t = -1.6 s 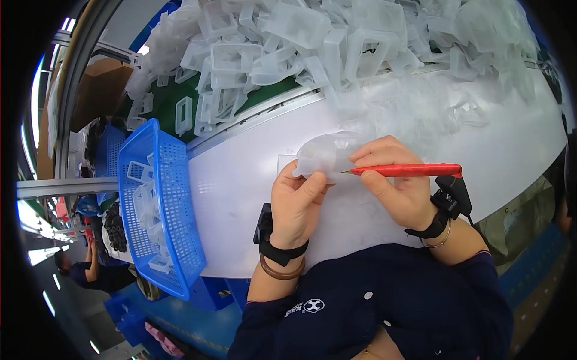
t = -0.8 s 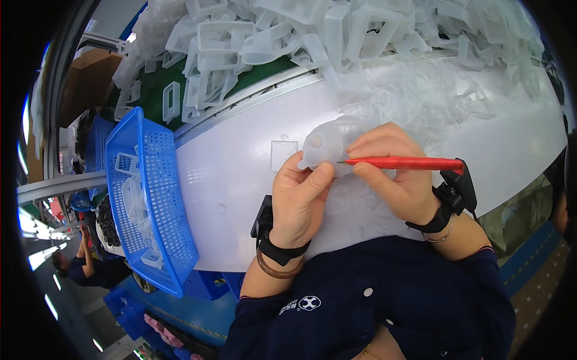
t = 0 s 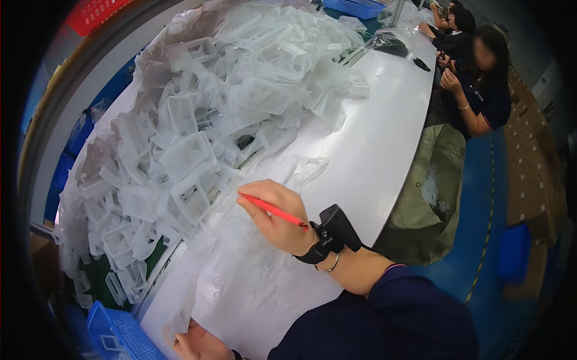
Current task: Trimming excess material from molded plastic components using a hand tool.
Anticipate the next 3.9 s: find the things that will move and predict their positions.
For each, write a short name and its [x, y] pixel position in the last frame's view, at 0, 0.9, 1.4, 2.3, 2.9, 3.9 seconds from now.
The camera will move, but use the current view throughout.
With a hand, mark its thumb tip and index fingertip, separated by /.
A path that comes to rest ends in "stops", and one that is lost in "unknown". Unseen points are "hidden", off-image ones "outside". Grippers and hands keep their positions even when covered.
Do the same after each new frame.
red craft knife: [273, 210] [251, 283] [264, 303] [236, 267] [258, 254] [269, 316]
translucent molded plastic case: [179, 319] [224, 309] [224, 304] [215, 308] [217, 307] [237, 303]
left hand: [172, 332]/[164, 316] [228, 313]/[204, 292] [233, 309]/[209, 290] [229, 305]/[213, 299] [221, 309]/[204, 293] [237, 303]/[231, 296]
right hand: [244, 202]/[246, 193] [235, 306]/[232, 300] [238, 306]/[230, 301] [227, 278]/[226, 281] [239, 272]/[237, 268] [239, 308]/[229, 299]

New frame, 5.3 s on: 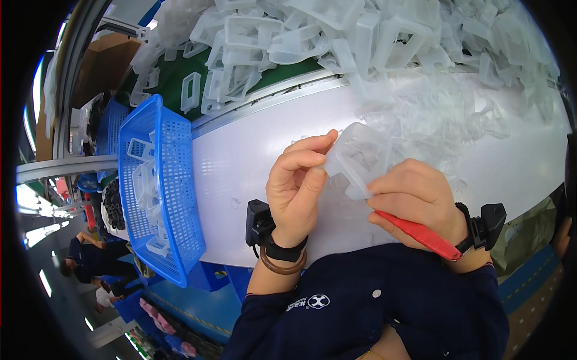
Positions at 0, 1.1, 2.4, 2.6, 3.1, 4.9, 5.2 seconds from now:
red craft knife: [415, 232] [432, 165] [440, 166] [427, 165] [425, 151] [410, 199] [428, 207]
translucent molded plastic case: [359, 159] [370, 163] [343, 159] [328, 163] hidden hidden hidden
left hand: [324, 169]/[322, 156] [358, 198]/[349, 169] [317, 202]/[293, 198] [299, 203]/[282, 203] [172, 175]/[148, 170] [354, 192]/[355, 150] [356, 194]/[356, 159]
right hand: [373, 216]/[380, 203] [397, 175]/[388, 175] [421, 174]/[403, 178] [408, 175]/[395, 180] [405, 153]/[392, 157] [373, 192]/[374, 180] [392, 170]/[402, 156]

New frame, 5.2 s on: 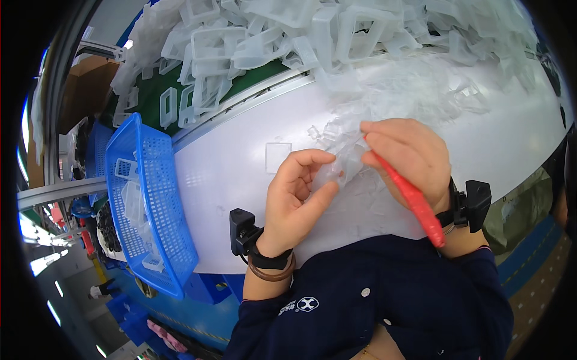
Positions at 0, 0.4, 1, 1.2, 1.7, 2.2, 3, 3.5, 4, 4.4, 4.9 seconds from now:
red craft knife: [408, 192] [418, 157] [397, 146] [408, 152] [394, 143] [398, 152] [437, 140] [421, 159] [405, 172] [401, 197] [429, 149]
translucent molded plastic case: [335, 169] [330, 176] [285, 167] [328, 177] [318, 154] [320, 155] [332, 160] [339, 195] [336, 199] [336, 201] [340, 194]
left hand: [333, 187]/[329, 152] [349, 189]/[332, 152] [308, 178]/[320, 154] [323, 182]/[330, 157] [323, 188]/[318, 159] [334, 196]/[327, 163] [323, 182]/[312, 147] [324, 176]/[328, 160] [323, 174]/[329, 161] [325, 177]/[330, 164] [322, 188]/[319, 162]
right hand: [366, 158]/[372, 142] [368, 158]/[362, 145] [385, 158]/[375, 163] [374, 175]/[367, 171] [378, 153]/[364, 159] [364, 171]/[354, 166] [389, 145]/[388, 136] [372, 155]/[374, 140] [356, 185]/[353, 168] [350, 191]/[351, 173] [374, 147]/[376, 134]

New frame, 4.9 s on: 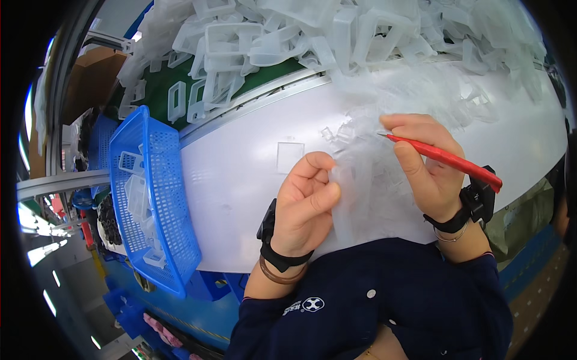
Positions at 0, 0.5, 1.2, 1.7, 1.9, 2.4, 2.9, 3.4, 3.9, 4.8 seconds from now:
red craft knife: [444, 157] [409, 159] [411, 176] [504, 97] [466, 112] [406, 149] [414, 201] [418, 194] [410, 170] [412, 151]
translucent molded plastic case: [353, 198] [322, 158] [325, 159] [271, 169] [291, 165] [311, 164] [323, 161] [142, 165] hidden hidden
left hand: [336, 191]/[333, 165] [333, 190]/[294, 166] [338, 190]/[298, 171] [266, 191]/[232, 165] [268, 187]/[243, 161] [285, 178]/[262, 145] [296, 175]/[275, 161] [150, 192]/[145, 176] [214, 111]/[211, 100] [343, 186]/[328, 135]
right hand: [390, 152]/[392, 139] [375, 174]/[365, 171] [363, 186]/[360, 172] [466, 82]/[463, 78] [433, 105]/[431, 101] [393, 164]/[377, 168] [373, 189]/[376, 176] [371, 196]/[374, 182] [369, 175]/[371, 167] [388, 174]/[381, 177]

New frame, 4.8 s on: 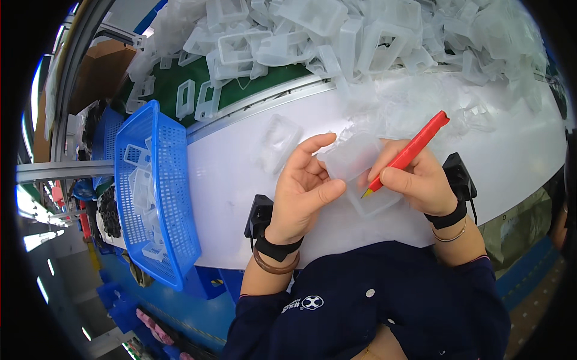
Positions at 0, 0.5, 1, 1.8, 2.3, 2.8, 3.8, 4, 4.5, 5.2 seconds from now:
red craft knife: [407, 154] [412, 179] [400, 191] [443, 152] [411, 177] [391, 221] [413, 169] [412, 170] [399, 205] [417, 180]
translucent molded plastic case: [359, 169] [347, 159] [332, 155] [335, 170] [341, 182] [338, 177] [346, 184] [346, 185] [349, 185] [344, 160]
left hand: [342, 185]/[330, 138] [336, 186]/[318, 149] [338, 185]/[309, 152] [325, 179]/[311, 144] [343, 195]/[330, 154] [345, 195]/[340, 159] [348, 190]/[347, 170] [349, 191]/[349, 174] [344, 190]/[343, 176] [345, 195]/[334, 162]
right hand: [384, 174]/[378, 177] [371, 189]/[368, 174] [359, 176]/[365, 162] [404, 157]/[403, 149] [365, 189]/[366, 176] [359, 194]/[363, 181] [368, 180]/[366, 169] [368, 179]/[366, 168] [370, 176]/[372, 159] [373, 194]/[371, 186]

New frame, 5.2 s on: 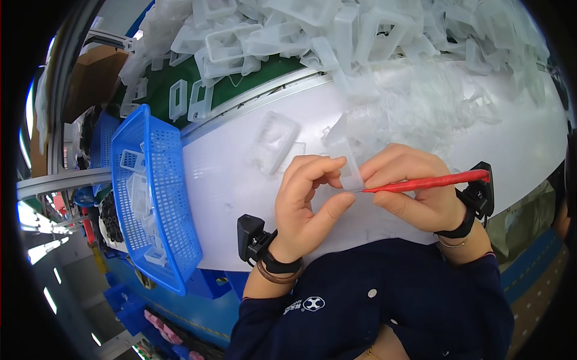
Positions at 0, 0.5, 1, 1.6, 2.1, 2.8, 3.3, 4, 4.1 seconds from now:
red craft knife: [425, 183] [431, 174] [421, 153] [415, 143] [438, 156] [423, 166] [488, 130] [466, 143] [450, 159]
translucent molded plastic case: [345, 160] [306, 146] hidden hidden hidden hidden hidden hidden hidden
translucent molded plastic case: [273, 142] [273, 142] [273, 142] [345, 151] [348, 153] [347, 153] [261, 144] [338, 165] [343, 169]
left hand: [348, 197]/[335, 163] [288, 179]/[279, 163] [248, 153]/[235, 136] [328, 182]/[305, 117] [340, 179]/[311, 127] [344, 179]/[312, 131] [233, 175]/[204, 142] [327, 179]/[313, 139] [335, 183]/[323, 141]
right hand: [377, 198]/[375, 189] [383, 197]/[380, 190] [386, 169]/[381, 162] [385, 162]/[376, 163] [397, 153]/[395, 146] [378, 176]/[380, 168] [447, 98]/[449, 91] [423, 148]/[424, 140] [406, 164]/[406, 155]

